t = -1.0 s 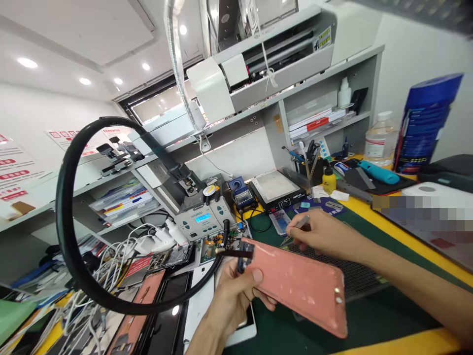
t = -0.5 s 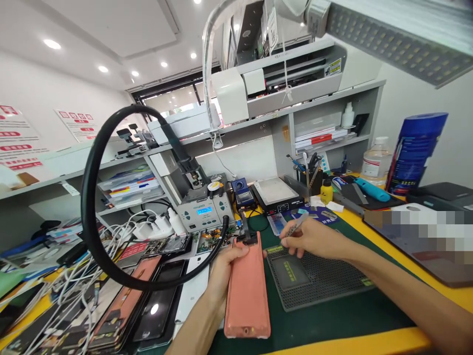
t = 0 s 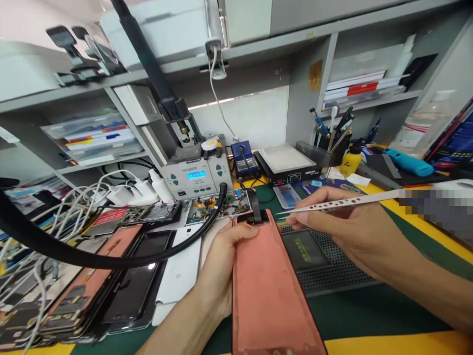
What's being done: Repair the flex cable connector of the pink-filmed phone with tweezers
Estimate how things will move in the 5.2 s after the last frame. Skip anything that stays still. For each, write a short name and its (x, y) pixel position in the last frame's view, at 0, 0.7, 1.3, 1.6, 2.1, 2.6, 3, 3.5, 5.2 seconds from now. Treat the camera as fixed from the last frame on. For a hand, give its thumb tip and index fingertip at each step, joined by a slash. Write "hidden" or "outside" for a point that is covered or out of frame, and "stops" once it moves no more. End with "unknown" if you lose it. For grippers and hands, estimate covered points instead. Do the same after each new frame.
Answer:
pink-filmed phone screen with flex cable: (269, 291) (285, 288) (284, 283) (286, 281) (288, 280) (288, 282) (285, 283) (282, 282) (269, 272)
perforated metal tweezers: (340, 204) (332, 215) (327, 214) (321, 210) (317, 210) (314, 211) (312, 213) (312, 212) (306, 209)
left hand: (259, 231)/(265, 219) (264, 230)/(258, 230) (261, 228)/(257, 234) (263, 229)/(258, 235) (266, 226)/(268, 225) (267, 227)/(270, 222) (268, 230)/(262, 235) (269, 229)/(269, 217) (250, 227)/(254, 217)
right hand: (296, 214)/(298, 216) (285, 219)/(289, 226) (284, 218)/(289, 226) (282, 215)/(287, 223) (279, 217)/(278, 220) (276, 217)/(278, 225) (277, 216)/(276, 226) (276, 216)/(275, 225) (292, 207)/(294, 214)

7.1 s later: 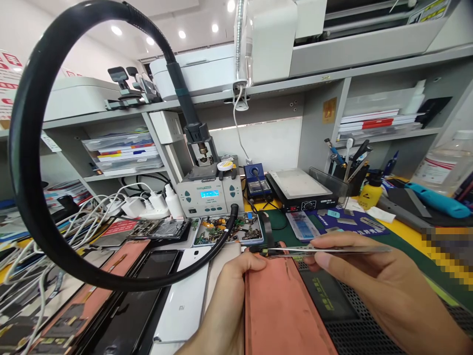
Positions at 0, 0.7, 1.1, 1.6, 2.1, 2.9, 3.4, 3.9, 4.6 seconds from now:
pink-filmed phone screen with flex cable: (281, 312) (284, 312) (283, 312) (282, 311) (285, 306) (287, 305) (288, 305) (289, 305) (292, 297)
perforated metal tweezers: (329, 249) (328, 250) (343, 244) (351, 244) (353, 248) (359, 250) (362, 252) (365, 252) (383, 227)
left hand: (267, 259)/(278, 247) (267, 260)/(277, 253) (267, 261)/(273, 262) (264, 264)/(264, 257) (269, 263)/(269, 246) (275, 263)/(273, 237) (275, 264)/(273, 237) (279, 264)/(275, 237) (277, 253)/(266, 238)
right hand: (316, 259)/(312, 246) (318, 258)/(312, 247) (328, 249)/(324, 240) (334, 251)/(330, 238) (337, 254)/(334, 243) (340, 255)/(340, 243) (342, 257)/(343, 246) (342, 256)/(344, 246) (361, 230)/(353, 220)

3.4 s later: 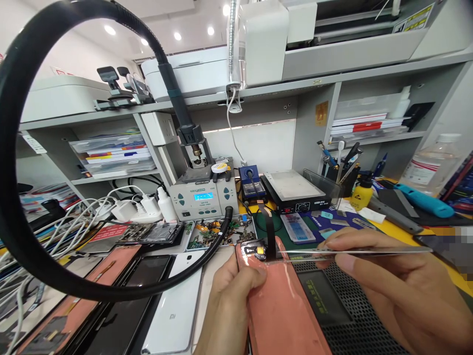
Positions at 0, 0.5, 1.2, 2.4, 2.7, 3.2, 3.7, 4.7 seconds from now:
pink-filmed phone screen with flex cable: (281, 311) (281, 310) (285, 302) (335, 286) (346, 298) (361, 307) (345, 291) (330, 315)
perforated metal tweezers: (353, 253) (356, 253) (372, 229) (335, 243) (340, 250) (461, 246) (422, 262) (377, 282)
left hand: (268, 268)/(267, 241) (271, 269)/(268, 240) (270, 256)/(259, 241) (294, 256)/(309, 276) (286, 265)/(306, 285) (305, 294)/(320, 276) (303, 279)/(305, 264) (311, 300)/(300, 290)
right hand: (333, 259)/(335, 248) (334, 258)/(335, 248) (352, 232)/(344, 222) (322, 237)/(304, 242) (327, 244)/(317, 256) (426, 220)/(384, 228) unknown

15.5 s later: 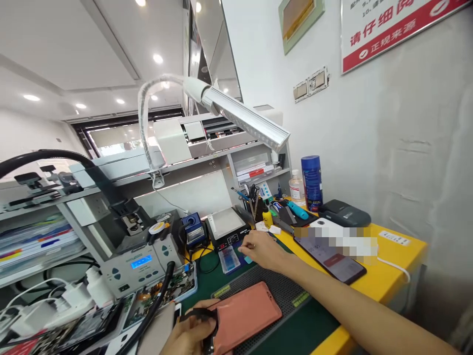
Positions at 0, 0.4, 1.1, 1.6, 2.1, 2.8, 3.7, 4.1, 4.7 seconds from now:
perforated metal tweezers: hidden hidden (257, 284) (257, 284) (257, 284) hidden (269, 288) (227, 234) (197, 286)
black-handled scissors: hidden hidden (252, 189) (267, 212) outside (212, 307) (316, 261) (316, 252) (251, 263)
right hand: (239, 246)/(243, 246) (259, 270)/(253, 259) (246, 187)/(245, 180) (272, 209)/(280, 207) outside (237, 308)/(238, 308) (311, 276)/(313, 269) (319, 277)/(319, 280) (254, 278)/(261, 276)

